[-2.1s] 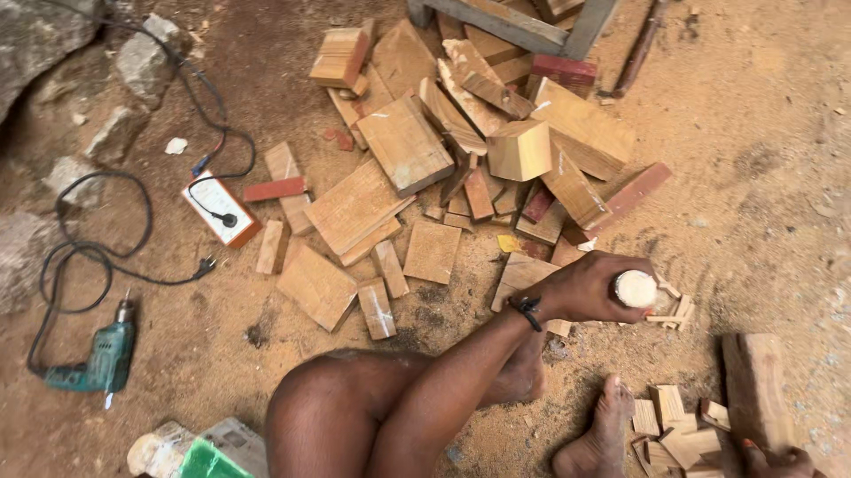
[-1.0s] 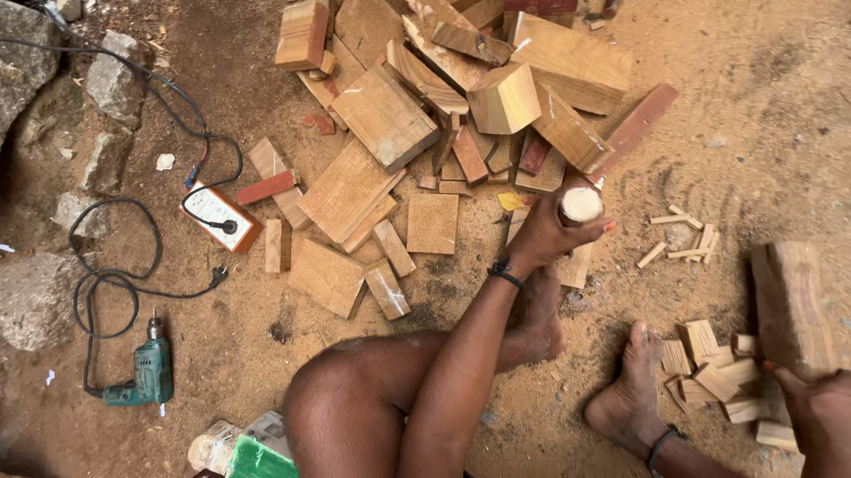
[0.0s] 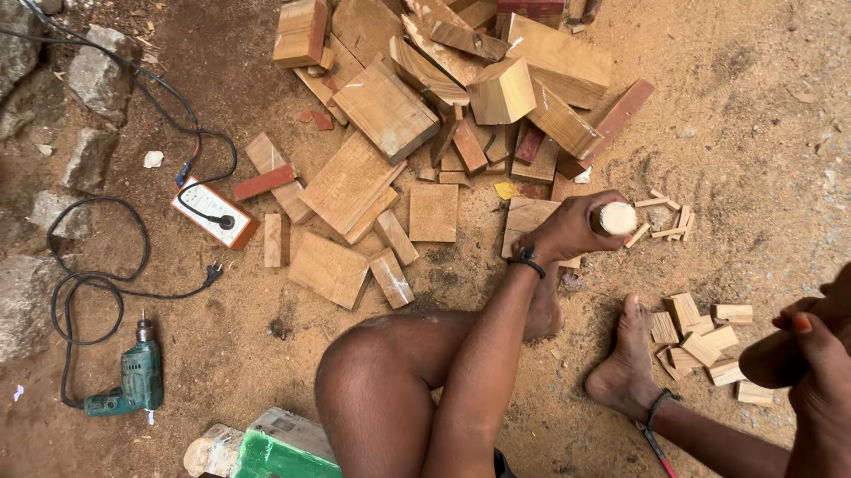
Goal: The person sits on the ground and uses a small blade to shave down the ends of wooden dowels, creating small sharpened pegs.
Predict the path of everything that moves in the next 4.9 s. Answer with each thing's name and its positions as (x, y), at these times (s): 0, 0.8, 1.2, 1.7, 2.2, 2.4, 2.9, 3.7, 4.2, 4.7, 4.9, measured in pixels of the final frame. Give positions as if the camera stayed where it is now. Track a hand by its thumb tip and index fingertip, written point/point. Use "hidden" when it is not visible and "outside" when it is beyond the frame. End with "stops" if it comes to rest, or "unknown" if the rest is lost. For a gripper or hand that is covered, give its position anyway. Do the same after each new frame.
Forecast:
wooden-handled chisel: (612, 219) (581, 217) (587, 207) (622, 223) (582, 206) (595, 219) (595, 220) (572, 198) (541, 209) (537, 221) (532, 223)
wooden club mallet: (807, 339) (749, 242) (850, 317) (792, 277) (802, 337) (790, 310) (765, 220) (791, 271) (768, 231) (752, 213) (752, 213)
left hand: (627, 239)/(627, 201) (605, 248)/(595, 218) (611, 229)/(604, 196) (625, 249)/(631, 206) (611, 234)/(604, 197) (609, 240)/(607, 204) (604, 242)/(603, 213) (596, 216)/(585, 193) (571, 212)/(559, 190) (568, 222)/(553, 201) (563, 227)/(549, 202)
right hand: (805, 323)/(817, 311) (710, 338)/(795, 290) (780, 347)/(789, 374) (758, 359)/(773, 379) (752, 354)/(777, 351) (729, 332)/(771, 311) (710, 329)/(793, 293) (742, 328)/(818, 322) (697, 278)/(717, 271) (541, 260)/(541, 251) (545, 261)/(543, 251)

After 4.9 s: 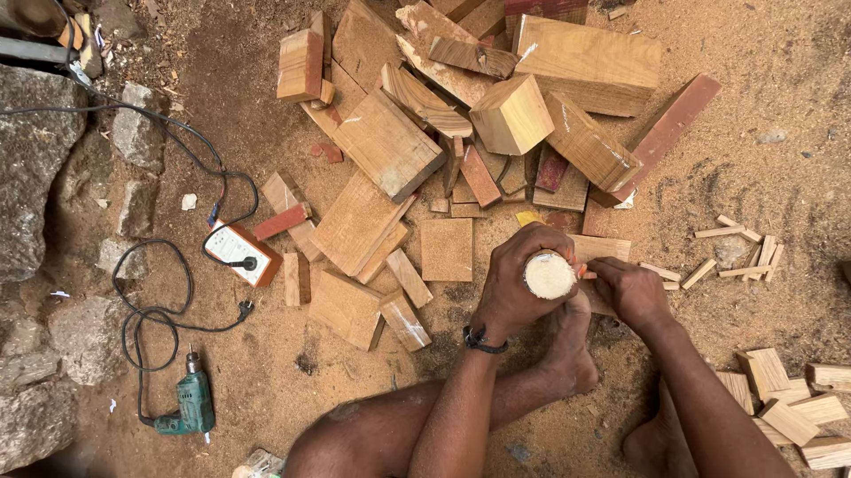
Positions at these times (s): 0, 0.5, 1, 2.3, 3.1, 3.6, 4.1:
wooden-handled chisel: (549, 275) (568, 275) (624, 269) (638, 245) (582, 235) (509, 273) (504, 273)
small wooden peg: (589, 275) (598, 265) (675, 276) hidden hidden hidden hidden
left hand: (590, 279)/(569, 251) (591, 282)/(578, 247) (649, 291)/(636, 247) (661, 281)/(661, 238) (612, 259)/(602, 231) (548, 270)/(532, 256) (553, 270)/(539, 257)
right hand: (592, 282)/(590, 271) (596, 281)/(599, 272) (669, 284)/(677, 272) (690, 256)/(696, 228) (743, 252)/(739, 249) outside unknown

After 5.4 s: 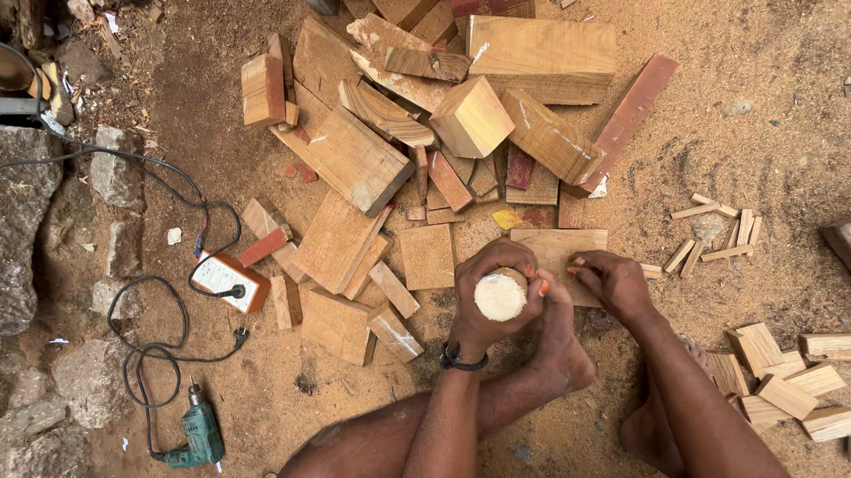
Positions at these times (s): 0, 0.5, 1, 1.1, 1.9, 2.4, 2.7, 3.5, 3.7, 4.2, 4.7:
wooden-handled chisel: (503, 292) (512, 293) (535, 301) (532, 300) (544, 299) (630, 274) (664, 288) (646, 256) (631, 255) (638, 269) (609, 276)
small wooden peg: (574, 270) (578, 258) (577, 275) (579, 272) (643, 278) (694, 283) hidden hidden hidden hidden hidden
left hand: (543, 280)/(529, 269) (548, 285)/(530, 269) (554, 301)/(540, 277) (555, 300)/(539, 276) (574, 295)/(557, 274) (660, 310)/(652, 255) (674, 321)/(680, 262) (653, 291)/(656, 243) (642, 285)/(643, 246) (636, 303)/(646, 255) (635, 297)/(634, 248)
right hand: (571, 272)/(574, 262) (570, 266)/(586, 258) (570, 277)/(583, 267) (571, 276)/(584, 266) (581, 279)/(590, 268) (704, 283)/(709, 287) (729, 291)/(731, 295) (763, 191)/(770, 188) (604, 198)/(623, 188) (639, 198)/(644, 189) (562, 234)/(571, 230)

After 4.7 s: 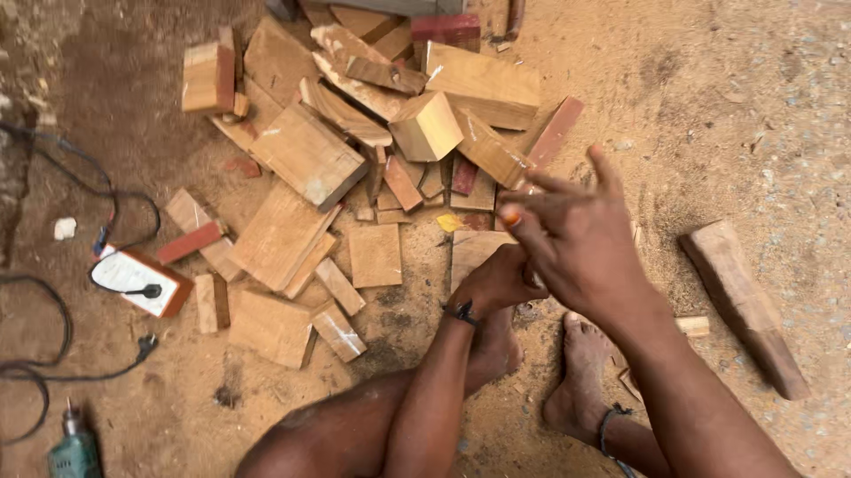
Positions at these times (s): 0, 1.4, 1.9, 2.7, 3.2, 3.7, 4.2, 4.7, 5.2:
wooden-handled chisel: (532, 275) (472, 247) (426, 241) (457, 258) (475, 261) (476, 261) (485, 253) (488, 256) (479, 263)
small flat wooden slat: hidden hidden (641, 331) (641, 331) (641, 331) (641, 331) (644, 324) (595, 282) (511, 273)
left hand: (553, 291)/(551, 252) (498, 247)/(489, 232) (445, 228)/(432, 222) (487, 242)/(473, 235) (500, 249)/(485, 239) (506, 253)/(492, 235) (507, 244)/(489, 230) (507, 251)/(487, 231) (498, 260)/(480, 241)
right hand: (511, 218)/(512, 223) (536, 217)/(525, 216) (541, 316)/(545, 300) (516, 315)/(521, 289) (555, 293)/(569, 292) (518, 318)/(500, 290) (626, 325)/(647, 313) (603, 296)/(606, 286) (514, 290)/(510, 275)

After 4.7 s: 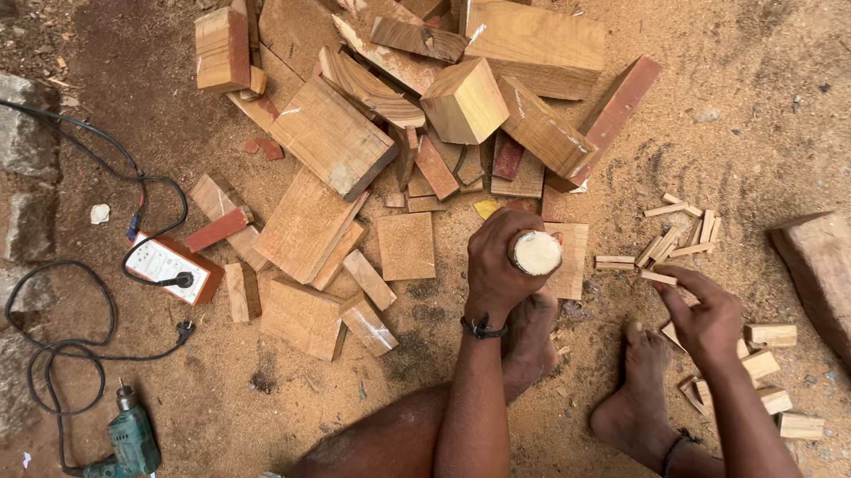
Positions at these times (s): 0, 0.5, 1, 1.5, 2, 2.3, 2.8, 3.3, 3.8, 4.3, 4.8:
wooden-handled chisel: (535, 252) (524, 259) (535, 263) (542, 260) (538, 257) (581, 264) (608, 292) (618, 256) (581, 220) (623, 225) (587, 250)
wooden club mallet: (816, 276) (816, 276) (816, 276) (816, 276) (816, 276) (816, 276) (816, 276) (845, 328) outside (800, 370) (708, 348)
small flat wooden slat: (658, 278) (559, 265) (560, 266) hidden hidden hidden hidden hidden hidden hidden hidden
left hand: (558, 247)/(535, 225) (545, 255)/(525, 234) (557, 269)/(539, 238) (579, 256)/(565, 239) (583, 256)/(568, 240) (614, 282)/(602, 244) (622, 318)/(628, 275) (621, 271)/(617, 232) (620, 252)/(616, 212) (640, 260)/(640, 200) (615, 259)/(610, 213)
right hand: (662, 287)/(666, 275) (558, 276)/(554, 261) (552, 274)/(549, 258) (759, 271)/(773, 269) (750, 275)/(756, 262) (664, 321)/(695, 304) (588, 355)/(616, 329) unknown

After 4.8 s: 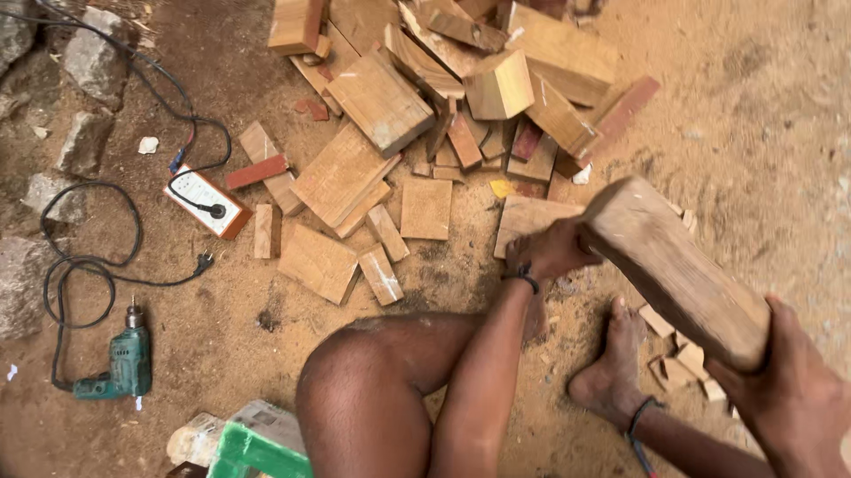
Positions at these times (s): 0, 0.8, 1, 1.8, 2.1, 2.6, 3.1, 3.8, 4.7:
wooden-handled chisel: (584, 239) (604, 204) (608, 215) (592, 210) (558, 215) (556, 210) (581, 216) (539, 181) (494, 214)
wooden club mallet: (678, 276) (826, 362) (799, 285) (813, 287) (802, 267) (831, 274) (704, 237) (786, 288) hidden
left hand: (607, 248)/(607, 209) (613, 226)/(612, 184) (618, 234)/(620, 191) (611, 252)/(612, 214) (588, 228)/(580, 200) (589, 248)/(592, 224) (593, 252)/(601, 218) (565, 195)/(552, 185) (523, 209)/(511, 200)
right hand: (716, 354)/(773, 290) (608, 297)/(614, 306) (606, 304)/(608, 313) (781, 383)/(802, 369) (748, 376)/(754, 374) (762, 376)/(767, 385) (708, 343)/(752, 320) (742, 344)/(808, 346) (533, 260)/(531, 249)

